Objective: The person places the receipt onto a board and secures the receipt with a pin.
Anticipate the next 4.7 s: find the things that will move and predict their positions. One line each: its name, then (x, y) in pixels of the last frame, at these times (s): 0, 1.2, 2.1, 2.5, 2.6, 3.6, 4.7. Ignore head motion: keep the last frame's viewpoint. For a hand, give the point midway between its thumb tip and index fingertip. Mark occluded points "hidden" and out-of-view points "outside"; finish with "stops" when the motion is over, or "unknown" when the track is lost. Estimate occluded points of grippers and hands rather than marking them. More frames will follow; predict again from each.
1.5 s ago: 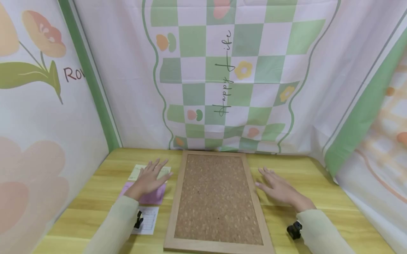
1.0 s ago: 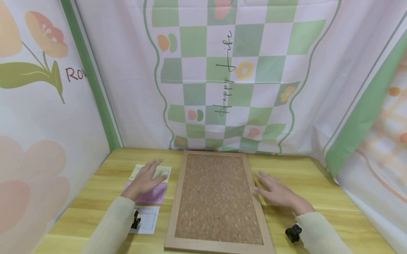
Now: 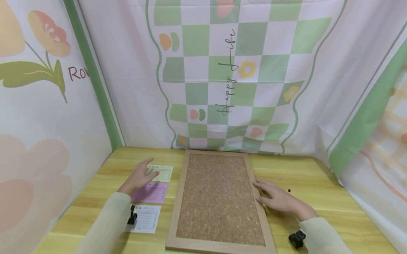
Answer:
left hand: (164, 164) (153, 169) (150, 172) (151, 174) (151, 175) (149, 173) (144, 165)

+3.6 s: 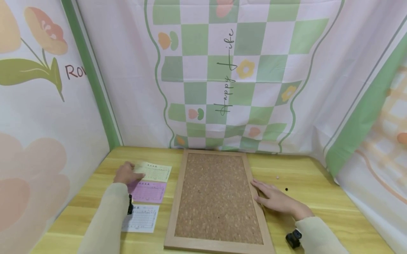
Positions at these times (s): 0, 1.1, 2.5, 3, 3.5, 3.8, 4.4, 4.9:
pale yellow receipt: (151, 172) (151, 170) (153, 164) (154, 162) (156, 159) (157, 158) (160, 156) (168, 155)
left hand: (147, 172) (142, 165) (144, 158) (146, 157) (147, 155) (149, 154) (151, 154) (159, 153)

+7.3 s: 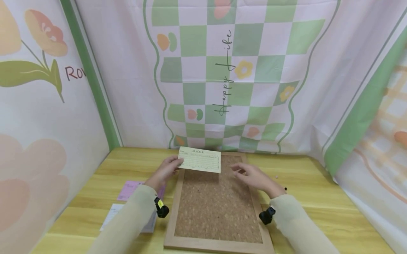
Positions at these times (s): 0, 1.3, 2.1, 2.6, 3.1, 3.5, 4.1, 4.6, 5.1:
pale yellow receipt: (200, 160) (206, 161) (210, 162) (213, 163) (215, 166) (217, 169) (216, 171) stops
left hand: (192, 159) (197, 160) (200, 160) (201, 163) (204, 165) (205, 167) (205, 170) (204, 172) (204, 173)
right hand: (240, 170) (236, 162) (237, 164) (240, 165) (243, 170) (245, 173) stops

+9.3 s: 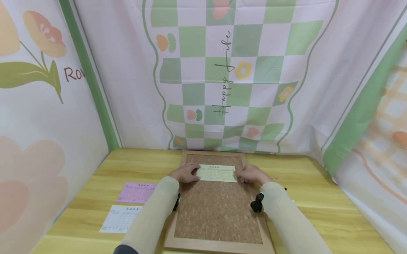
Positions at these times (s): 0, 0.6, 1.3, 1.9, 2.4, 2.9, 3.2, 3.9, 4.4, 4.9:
right hand: (248, 176) (253, 171) (272, 165) (280, 168) (284, 175) stops

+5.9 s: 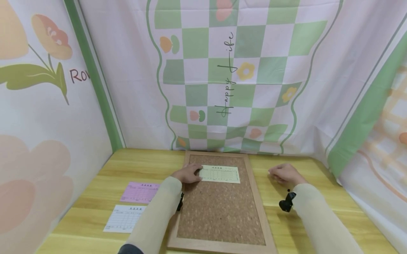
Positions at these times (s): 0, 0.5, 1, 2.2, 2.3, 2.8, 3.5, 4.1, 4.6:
small pink push pin: (269, 172) (264, 170) (257, 167) (239, 166) (237, 167) (230, 166) (222, 166) (217, 166) (217, 166)
right hand: (277, 172) (271, 170) (266, 166) (247, 166) (246, 166) (239, 165) (230, 164) (226, 164) (226, 164)

